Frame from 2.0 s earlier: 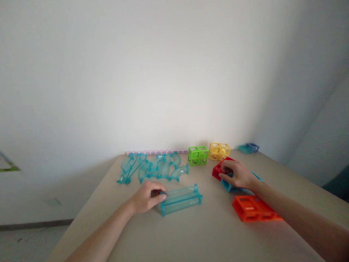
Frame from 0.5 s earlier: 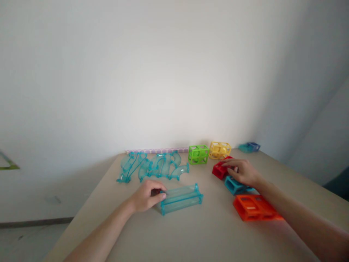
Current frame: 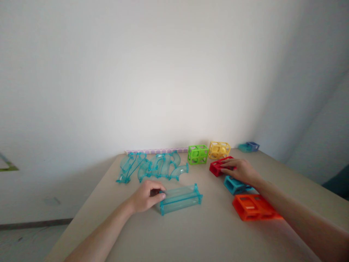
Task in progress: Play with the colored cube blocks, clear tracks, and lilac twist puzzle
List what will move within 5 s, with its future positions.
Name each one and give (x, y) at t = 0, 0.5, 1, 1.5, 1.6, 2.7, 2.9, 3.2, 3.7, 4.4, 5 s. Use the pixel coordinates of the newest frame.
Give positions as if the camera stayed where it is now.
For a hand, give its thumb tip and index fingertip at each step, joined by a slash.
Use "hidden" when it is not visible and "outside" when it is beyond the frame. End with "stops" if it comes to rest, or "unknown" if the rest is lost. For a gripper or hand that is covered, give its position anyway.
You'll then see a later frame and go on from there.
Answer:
red cube block: (219, 167) (220, 166) (221, 165) (228, 164) stops
long straight clear track: (180, 199) (180, 199) (180, 199) (185, 196) (185, 196) (202, 174) (204, 172) (203, 171) (208, 178) stops
left hand: (165, 196)/(164, 199) (165, 196)/(164, 199) (166, 196)/(165, 198) (167, 195)/(163, 202) (167, 193)/(163, 201) (166, 191)/(166, 196) (166, 192)/(166, 197) (166, 193)/(167, 197) (158, 178)/(162, 180) (149, 176)/(153, 171) (153, 175)/(152, 166)
right hand: (222, 169)/(218, 167) (221, 166)/(221, 167) (224, 162)/(223, 161) (163, 218)/(160, 190) (171, 215)/(164, 193) (194, 192)/(183, 179) (199, 188)/(189, 177) (205, 187)/(194, 178) (180, 192)/(172, 174) (176, 178)/(169, 178) (179, 178)/(172, 177)

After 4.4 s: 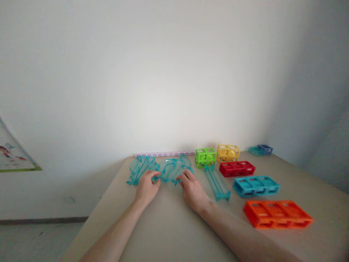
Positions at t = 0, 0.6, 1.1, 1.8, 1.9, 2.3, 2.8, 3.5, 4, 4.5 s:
curved clear track half: (185, 165) (185, 165) (185, 165) (185, 165) (185, 165) (187, 169) (180, 178) stops
left hand: (158, 179)/(161, 174) (161, 178)/(160, 169) (169, 181)/(168, 173) (167, 184)/(166, 183) (166, 183)/(165, 183) (165, 179)/(162, 180) (164, 177)/(160, 179) (166, 179)/(162, 180) (172, 186)/(167, 184) (173, 188)/(170, 186)
right hand: (184, 182)/(177, 181) (187, 182)/(180, 180) (182, 188)/(171, 182) (183, 187)/(174, 185) (185, 182)/(178, 182) (192, 177)/(193, 161) (190, 177)/(189, 167) (196, 182)/(193, 167) (180, 183)/(178, 171) (196, 185)/(186, 173)

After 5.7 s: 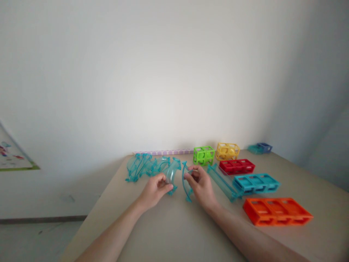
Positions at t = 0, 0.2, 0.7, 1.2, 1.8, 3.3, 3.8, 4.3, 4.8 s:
curved clear track half: (172, 175) (174, 177) (175, 181) (175, 182) (175, 176) (173, 187) (173, 201) (170, 204) (170, 204)
curved clear track half: (186, 183) (184, 183) (181, 185) (179, 186) (177, 178) (176, 189) (177, 201) (175, 204) (175, 204)
left hand: (173, 185)/(164, 187) (175, 189)/(167, 190) (176, 193)/(170, 196) (175, 192)/(167, 195) (170, 181)/(174, 179) (171, 178)/(168, 184) (178, 194)/(175, 184) (175, 191)/(173, 177) (174, 193)/(174, 177)
right hand: (185, 173)/(189, 170) (184, 174)/(187, 173) (182, 175)/(183, 174) (183, 175)/(185, 174) (176, 185)/(176, 192) (178, 183)/(185, 186) (178, 189)/(181, 174) (177, 191)/(173, 177) (176, 192)/(173, 177)

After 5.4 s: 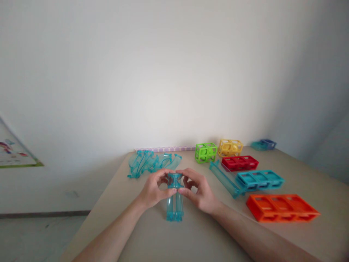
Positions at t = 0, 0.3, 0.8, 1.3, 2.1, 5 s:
curved clear track half: (171, 201) (171, 200) (172, 201) (171, 191) (167, 182) (197, 174)
curved clear track half: (178, 201) (178, 200) (180, 201) (176, 191) (171, 183) (199, 174)
left hand: (176, 191)/(175, 175) (176, 190)/(175, 174) (176, 190)/(176, 174) (171, 176)/(170, 169) (164, 166)/(163, 164) (156, 165)/(159, 168)
right hand: (178, 190)/(175, 174) (179, 190)/(176, 173) (179, 190)/(177, 173) (182, 177)/(180, 167) (174, 202)/(171, 177) unknown

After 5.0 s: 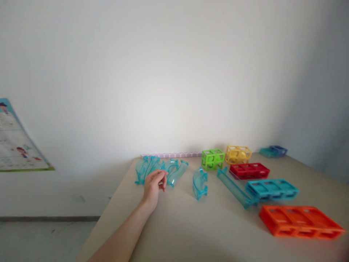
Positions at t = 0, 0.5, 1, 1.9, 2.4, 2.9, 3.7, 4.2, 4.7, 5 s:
curved clear track half: (178, 173) (178, 173) (178, 173) (178, 173) (178, 173) (178, 173) (185, 178) (179, 172) stops
left hand: (165, 172)/(167, 175) (173, 181)/(176, 181) (181, 189)/(182, 190) (162, 172)/(164, 171) (160, 173)/(164, 170) (159, 177)/(165, 171) (163, 178)/(166, 171) (161, 176)/(163, 166) (163, 176)/(165, 176) (163, 175)/(165, 174)

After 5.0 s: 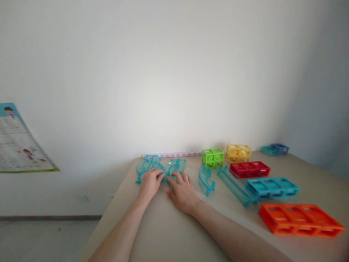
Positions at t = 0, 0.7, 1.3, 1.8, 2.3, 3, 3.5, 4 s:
curved clear track half: (177, 170) (179, 176) (177, 169) (178, 167) (176, 161) (174, 176) (177, 177) (185, 172)
curved clear track half: (155, 165) (155, 166) (159, 162) (151, 158) (165, 169) (164, 178) (166, 180) (156, 180)
left hand: (163, 175)/(165, 174) (167, 176)/(165, 173) (160, 168)/(156, 171) (149, 164)/(146, 167) (162, 173)/(161, 171) (168, 171)/(167, 171) (169, 172)/(169, 173) (157, 166)/(156, 170)
right hand: (169, 190)/(167, 178) (174, 192)/(177, 187) (176, 182)/(180, 180) (176, 183)/(179, 181) (173, 188)/(177, 188) (177, 180)/(178, 176) (174, 184)/(181, 191) (179, 177)/(183, 185)

